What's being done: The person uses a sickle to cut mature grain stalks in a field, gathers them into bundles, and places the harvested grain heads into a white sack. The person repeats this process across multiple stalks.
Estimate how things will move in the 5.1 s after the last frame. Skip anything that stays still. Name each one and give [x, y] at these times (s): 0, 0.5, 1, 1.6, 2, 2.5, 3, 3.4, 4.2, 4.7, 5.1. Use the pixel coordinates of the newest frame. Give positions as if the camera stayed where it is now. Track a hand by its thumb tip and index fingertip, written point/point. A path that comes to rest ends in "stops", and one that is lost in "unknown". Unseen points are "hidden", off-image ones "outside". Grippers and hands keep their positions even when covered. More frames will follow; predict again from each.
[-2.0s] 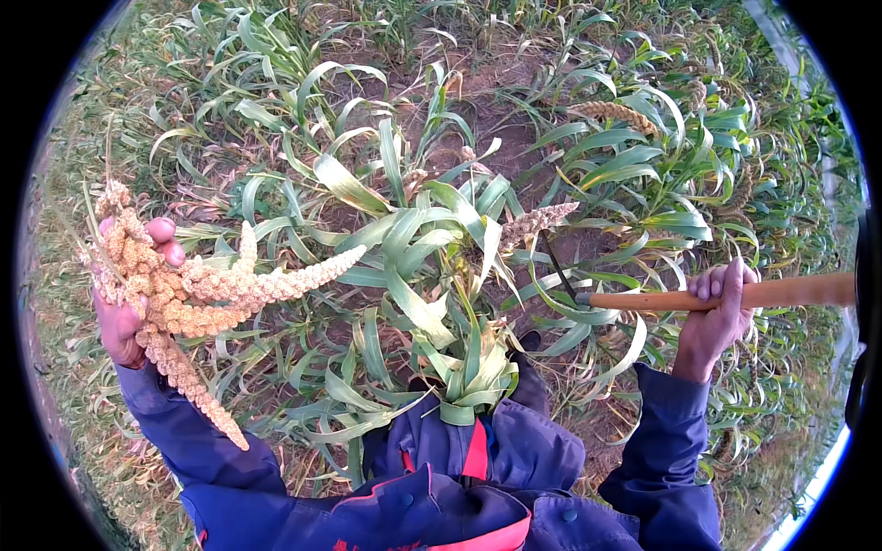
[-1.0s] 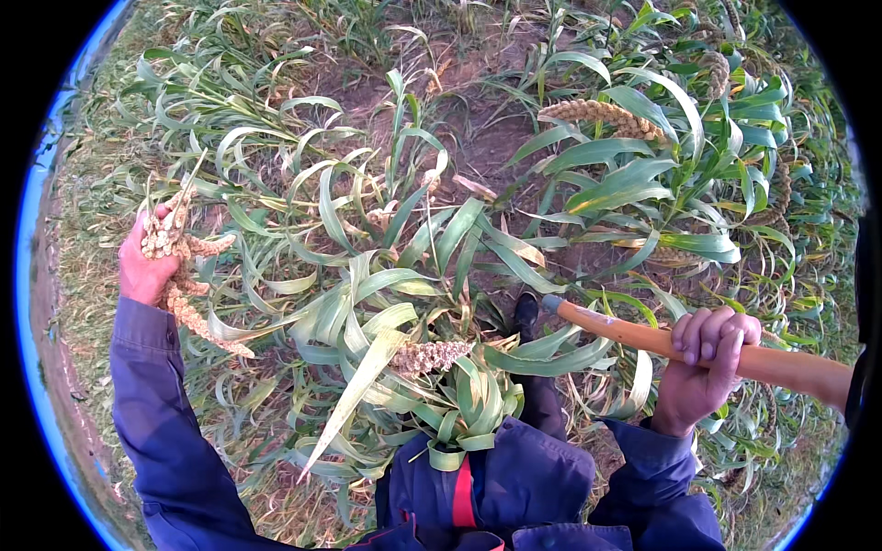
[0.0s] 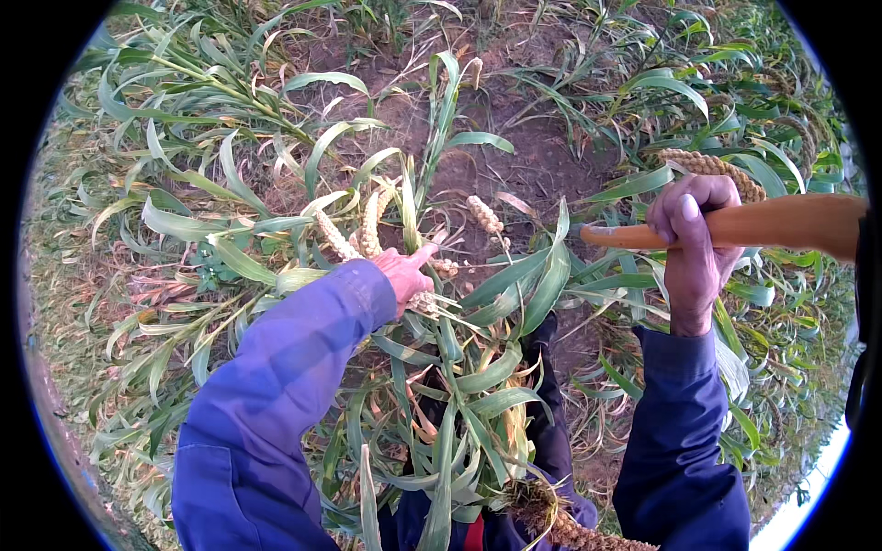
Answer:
sickle with orange wooden handle: [642, 237] [565, 255] [585, 314] [620, 350] [571, 322] [633, 455] [570, 550] [563, 473] [684, 511] outside outside
bunch of golden millet heads: [375, 245] [406, 275] [425, 240] [429, 242] [329, 250] [353, 260] [342, 288] [358, 303] [350, 331] [373, 309] [384, 347]
short pale millet head: [484, 215] [484, 215] [485, 241] [475, 238] [366, 255] hidden hidden hidden hidden hidden hidden
left hand: [394, 296]/[425, 293] [452, 321]/[466, 307] [475, 307]/[473, 301] [455, 325]/[456, 326] [395, 331]/[391, 320] [423, 342]/[420, 325] [402, 379]/[403, 365] [408, 379]/[409, 364] [429, 386]/[428, 382] [412, 402]/[410, 397] [434, 427]/[436, 422]
right hand: [685, 201]/[692, 204] [591, 222]/[609, 218] [623, 281]/[630, 280] [648, 327]/[653, 322] [607, 292]/[615, 292] [748, 455]/[753, 423] outside/[656, 525] [562, 468]/[588, 458] [736, 520]/[751, 498] outside/[684, 550] unknown

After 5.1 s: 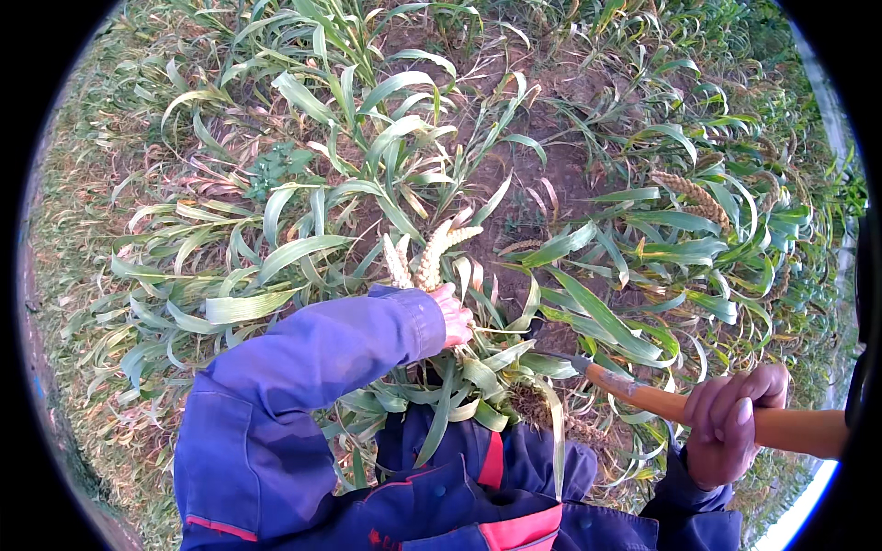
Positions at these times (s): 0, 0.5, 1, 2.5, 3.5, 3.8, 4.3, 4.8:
sickle with orange wooden handle: [668, 405] [703, 353] [664, 366] [539, 245] [517, 262] [508, 259] [509, 260] [524, 296]
bunch of golden millet heads: [425, 262] [305, 311] [302, 423] [438, 413] hidden hidden hidden [367, 451]
small yellow-brown millet head: [521, 248] [521, 248] [521, 248] [521, 248] [521, 248] [521, 248] [527, 251] [523, 276]
left hand: [448, 338]/[449, 337] [325, 323]/[321, 290] [271, 469]/[244, 428] [380, 417]/[386, 372] [398, 370]/[395, 355] [390, 366]/[385, 357] [379, 376]/[374, 370] [318, 458]/[310, 435]
right hand: [744, 398]/[748, 389] [767, 317]/[764, 312] [681, 314]/[683, 304] [525, 254]/[543, 258] [516, 264]/[521, 258] [509, 262]/[514, 252] [508, 262]/[512, 258] [523, 299]/[524, 287]

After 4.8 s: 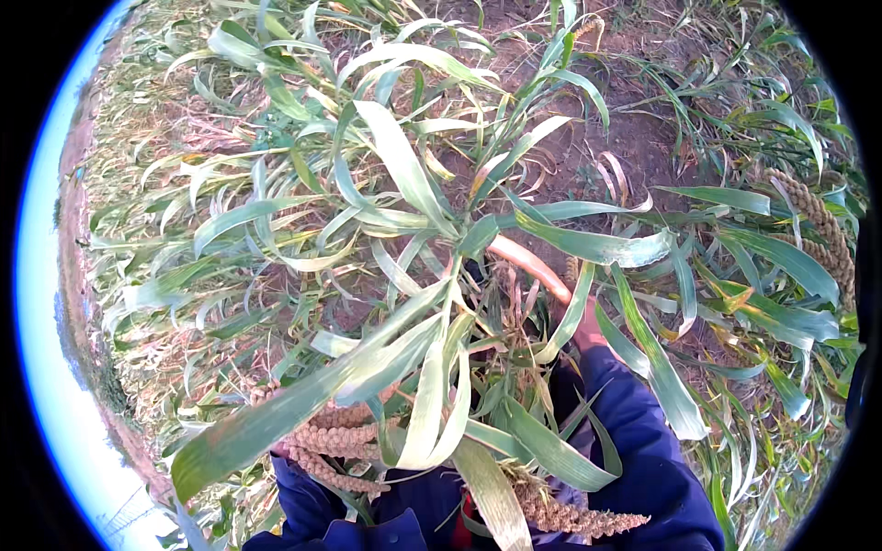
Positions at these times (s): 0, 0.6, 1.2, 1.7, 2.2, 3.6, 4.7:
sickle with orange wooden handle: [568, 298] [678, 510] outside outside outside outside outside
bunch of golden millet heads: [328, 438] [332, 547] outside outside outside outside hidden
small yellow-brown millet head: [572, 271] [661, 416] hidden hidden hidden hidden hidden
left hand: [270, 433]/[275, 406] [292, 532]/[289, 492] outside outside outside outside unknown
right hand: [565, 301]/[572, 286] [646, 493]/[683, 442] outside outside outside outside outside

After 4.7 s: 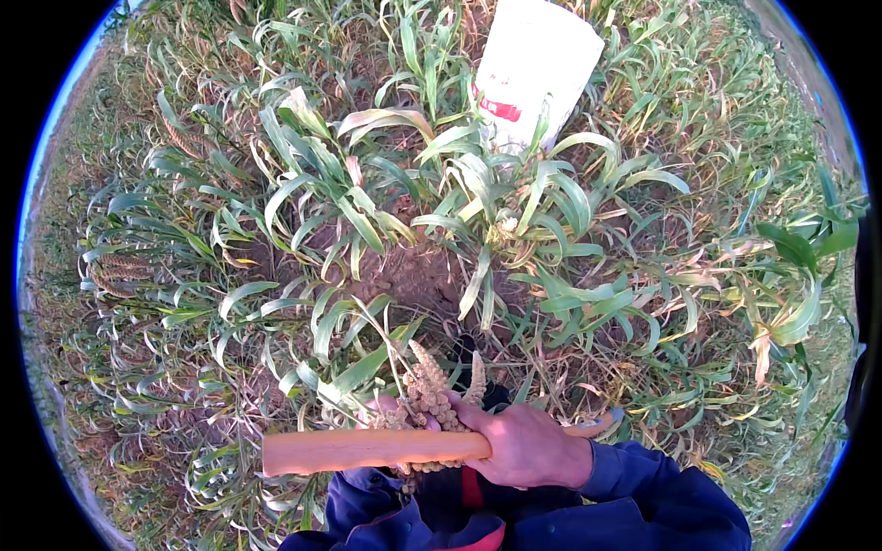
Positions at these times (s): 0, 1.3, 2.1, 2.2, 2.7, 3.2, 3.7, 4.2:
sickle with orange wooden handle: [482, 445] [597, 303] [521, 153] [507, 148] [318, 111] [185, 120] [198, 109] [174, 172]
right hand: [465, 459]/[454, 398] [582, 270]/[604, 288] [499, 142]/[504, 142] [483, 139]/[489, 139] [311, 100]/[318, 104] [180, 86]/[194, 99] [159, 61]/[190, 59] [169, 165]/[179, 163]

